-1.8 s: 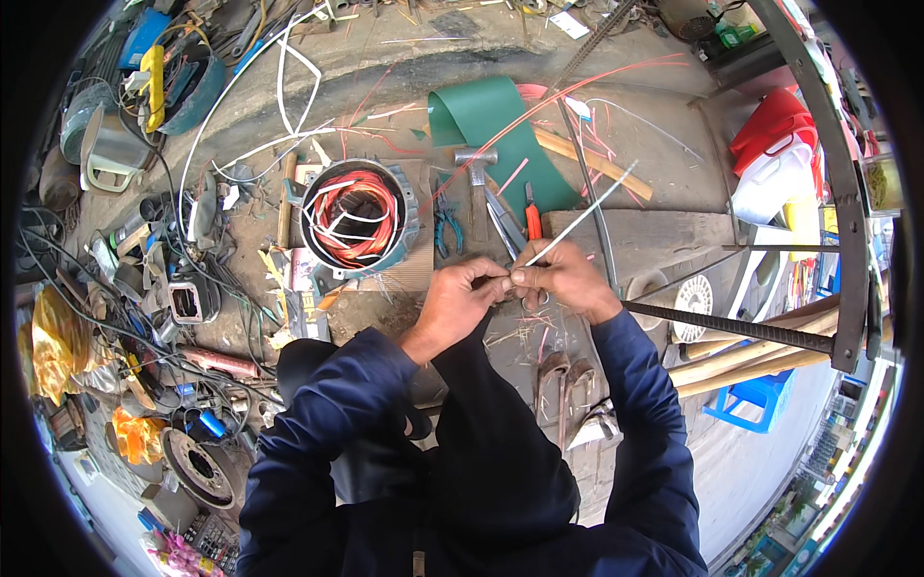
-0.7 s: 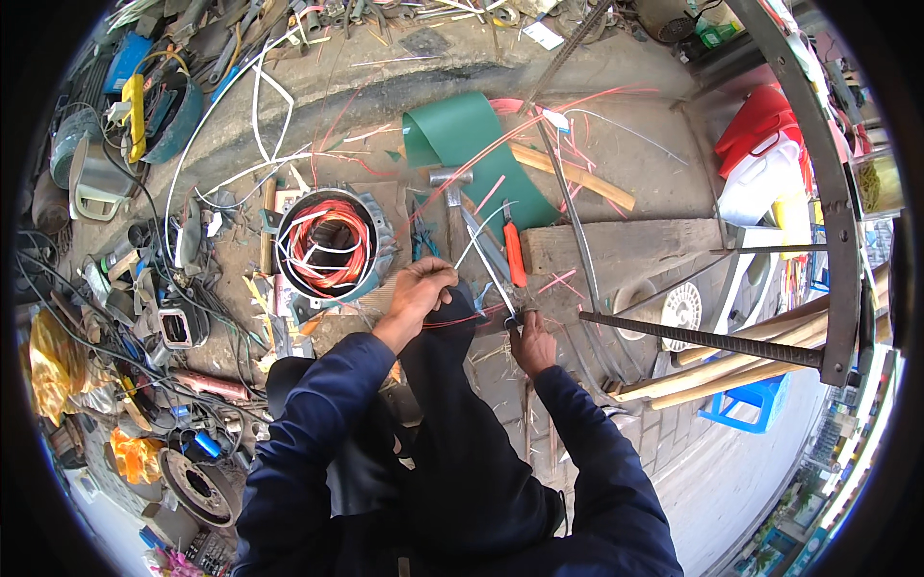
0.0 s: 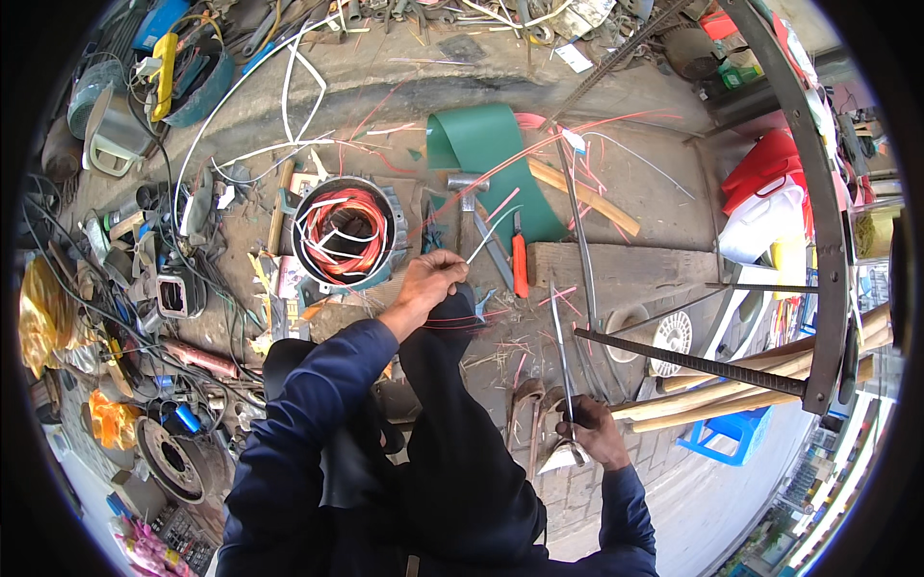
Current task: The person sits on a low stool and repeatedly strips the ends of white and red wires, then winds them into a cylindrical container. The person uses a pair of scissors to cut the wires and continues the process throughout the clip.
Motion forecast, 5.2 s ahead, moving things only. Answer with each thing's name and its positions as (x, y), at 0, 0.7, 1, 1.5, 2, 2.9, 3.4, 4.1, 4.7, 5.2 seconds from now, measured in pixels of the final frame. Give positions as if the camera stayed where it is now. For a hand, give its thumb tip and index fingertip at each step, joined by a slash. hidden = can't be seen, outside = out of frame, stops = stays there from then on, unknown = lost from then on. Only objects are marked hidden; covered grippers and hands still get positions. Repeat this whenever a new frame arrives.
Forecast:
long metal scissors: (564, 378) (502, 327) (514, 293) (502, 270) stops
white insulating sleeve with curved tip: (492, 229) (500, 242) (523, 216) stops
white insulating sleeve: hidden hidden hidden hidden (551, 316) (512, 316) (549, 481) (746, 467) hidden hidden
thin red copper wire strand: (459, 326) (459, 326) (459, 326) (461, 328) (463, 331) (464, 356) (468, 411) (371, 325) (405, 377) (401, 488)
left hand: (467, 267)/(466, 269) (469, 275)/(468, 277) (463, 269)/(463, 272) (504, 302)/(502, 298) (408, 331)/(418, 317) (455, 351)/(466, 346) (436, 425)/(439, 419) (351, 378)/(373, 350) (343, 410)/(364, 345) (347, 488)/(373, 472)
right hand: (559, 427)/(559, 409) (514, 377)/(521, 367) (520, 338)/(530, 329) (489, 333)/(491, 325) (508, 332)/(502, 334) (496, 371)/(500, 348) (514, 508)/(533, 510) unknown

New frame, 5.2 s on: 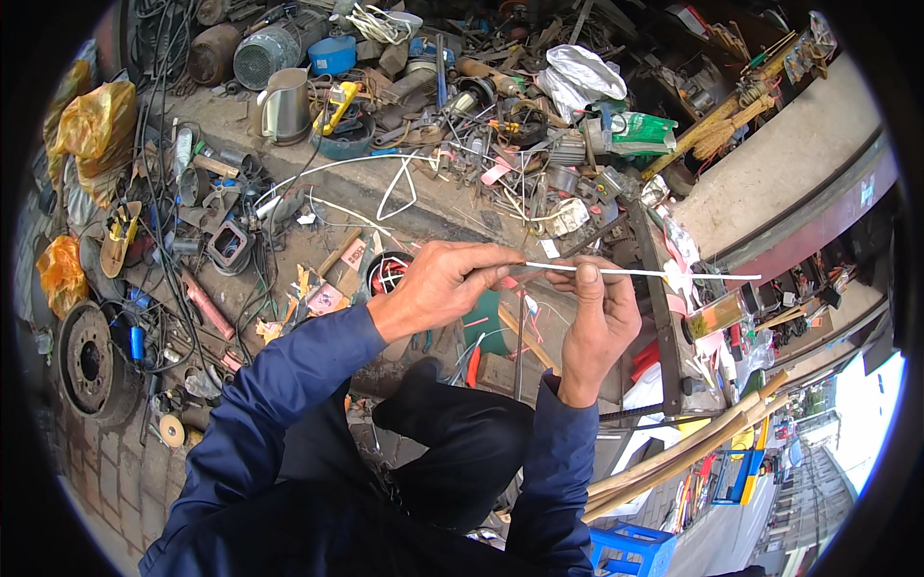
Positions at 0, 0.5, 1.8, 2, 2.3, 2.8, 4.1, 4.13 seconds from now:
white insulating sleeve: (642, 273) (647, 273) (576, 267) (568, 283) (539, 313) (489, 351) (421, 345) (420, 342)
thin red copper wire strand: (523, 263) (522, 266) (476, 317) (469, 316) hidden hidden hidden hidden
left hand: (504, 269)/(520, 258) (504, 275)/(517, 264) (461, 322)/(461, 315) (447, 320)/(452, 309) (421, 333)/(429, 325) (404, 330)/(416, 312) (419, 362)/(438, 344) (418, 360)/(437, 342)
right hand: (586, 265)/(578, 260) (587, 265)/(578, 257) (508, 291)/(504, 287) (496, 298)/(492, 293) (472, 325)/(471, 320) (419, 331)/(423, 317) (407, 346)/(414, 323) (414, 353)/(422, 328)

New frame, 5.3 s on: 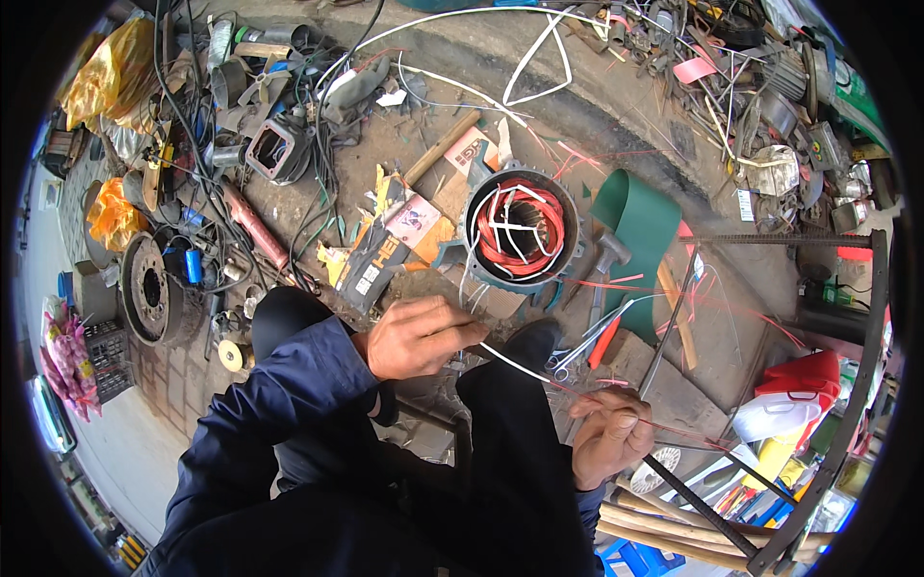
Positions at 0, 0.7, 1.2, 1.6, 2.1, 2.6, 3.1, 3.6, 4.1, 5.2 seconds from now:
white insulating sleeve: (498, 355) (491, 373) (512, 331) (527, 327) (521, 298) (495, 267) (502, 272) (495, 256) (493, 254) (518, 307)
thin red copper wire strand: (606, 402) (560, 415) (572, 408) (596, 384) (582, 326) (530, 265) (534, 272) (514, 254) hidden hidden
left hand: (453, 342)/(483, 332) (439, 344)/(469, 333) (467, 310)/(498, 301) (480, 317)/(511, 307) (488, 289)/(499, 274) (475, 274)/(477, 260) (481, 278)/(484, 261) (475, 263)/(496, 244) (473, 253)/(500, 245) (513, 286)/(514, 278)
right hand: (625, 417)/(605, 394) (592, 437)/(579, 418) (632, 472)/(611, 438) (642, 427)/(610, 444) (596, 341)/(599, 325) (566, 273)/(564, 257) (570, 277)/(569, 265) (532, 264)/(529, 254) (522, 311)/(530, 304) (499, 330)/(500, 325)

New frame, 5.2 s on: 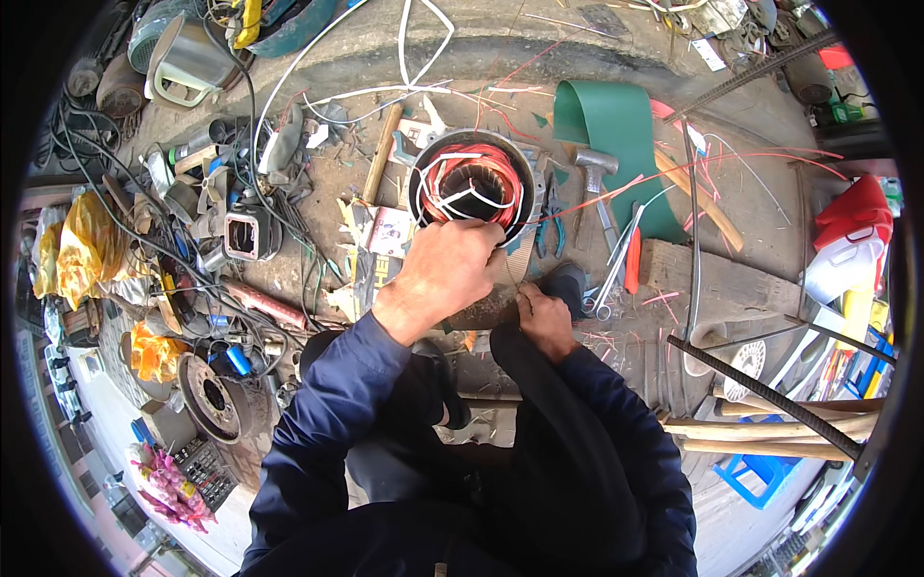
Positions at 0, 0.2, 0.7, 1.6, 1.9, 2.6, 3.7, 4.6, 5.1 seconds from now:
long red copper wire strand: (650, 177) (650, 177) (650, 177) (650, 177) (650, 177) (650, 177) (629, 167) (627, 52) (700, 258)
left hand: (491, 253)/(491, 244) (484, 260)/(485, 244) (486, 255)/(488, 243) (441, 237)/(441, 229) (448, 238)/(444, 225) (449, 235)/(443, 225) (566, 205)/(567, 193) (557, 193)/(561, 186) (582, 229)/(589, 216)
right hand: (520, 296)/(521, 289) (531, 291)/(533, 289) (543, 306)/(547, 303) (598, 331)/(593, 329) (601, 335)/(597, 332) (607, 279)/(617, 237) (676, 162)/(663, 167) outside (845, 261)/(827, 248)

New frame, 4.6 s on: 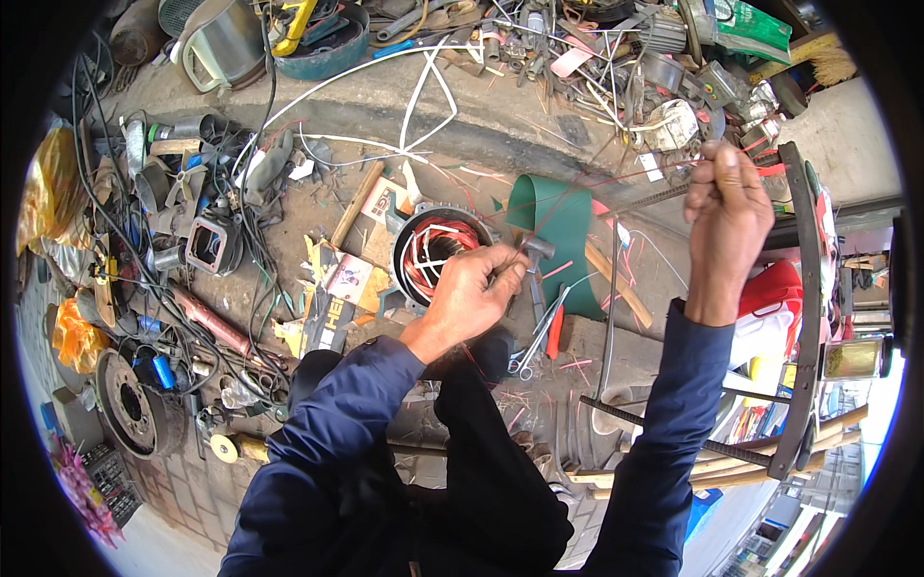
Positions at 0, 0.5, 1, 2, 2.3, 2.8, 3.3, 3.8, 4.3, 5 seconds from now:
white insulating sleeve with curved tip: (567, 290) (567, 290) (570, 282) (584, 284) (556, 294) (565, 299) (504, 265) (563, 274) (585, 289) (550, 266)
long red copper wire strand: (599, 182) (620, 327) (634, 250) (468, 154) (483, 158) hidden hidden hidden (503, 184) (499, 219)
left hand: (520, 273)/(522, 267) (535, 302)/(541, 292) (511, 281)/(511, 274) (482, 263)/(480, 255) (484, 267)/(481, 260) (496, 277)/(494, 267) (519, 278)/(507, 274) (481, 268)/(488, 256) (453, 214)/(459, 201) (481, 211)/(478, 187)
right hand: (727, 155)/(707, 150) (738, 327)/(723, 320) (569, 287)/(573, 295) (565, 281)/(572, 275) (530, 289)/(542, 284) (540, 293)/(547, 291) (541, 274)/(546, 269) (543, 270)/(553, 268) (570, 286)/(586, 285) (535, 259)/(546, 260)

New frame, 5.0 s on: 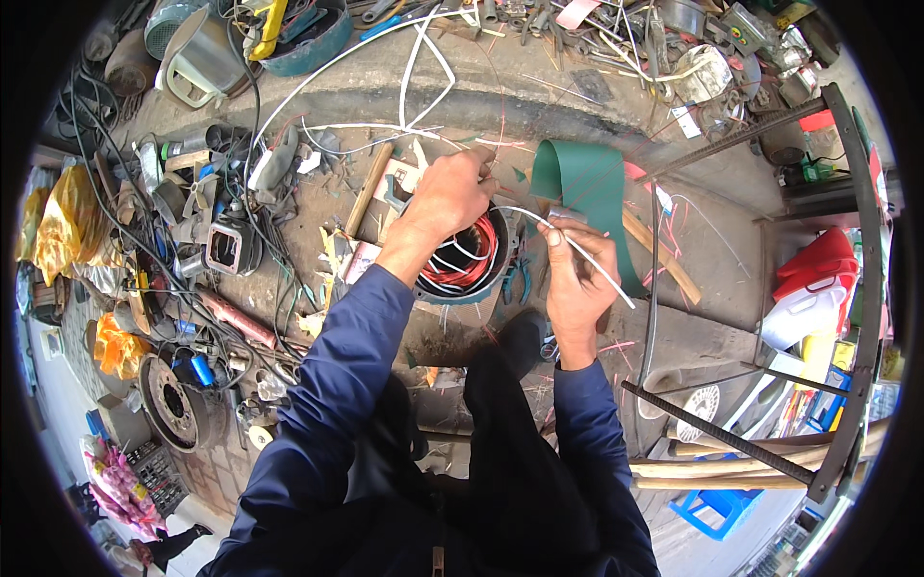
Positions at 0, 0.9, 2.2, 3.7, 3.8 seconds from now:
white insulating sleeve with curved tip: (570, 241) (495, 322) (476, 300) (564, 269) (590, 291)
long red copper wire strand: (513, 190) (607, 210) (605, 221) (565, 263) (651, 200)
left hand: (490, 184)/(486, 157) (476, 266)/(489, 261) (471, 268)/(488, 263) (485, 242)/(504, 224) (553, 329)/(573, 313)
right hand: (549, 234)/(562, 234) (478, 314)/(486, 306) (468, 320)/(451, 333) (615, 323)/(605, 333) (648, 336)/(641, 351)

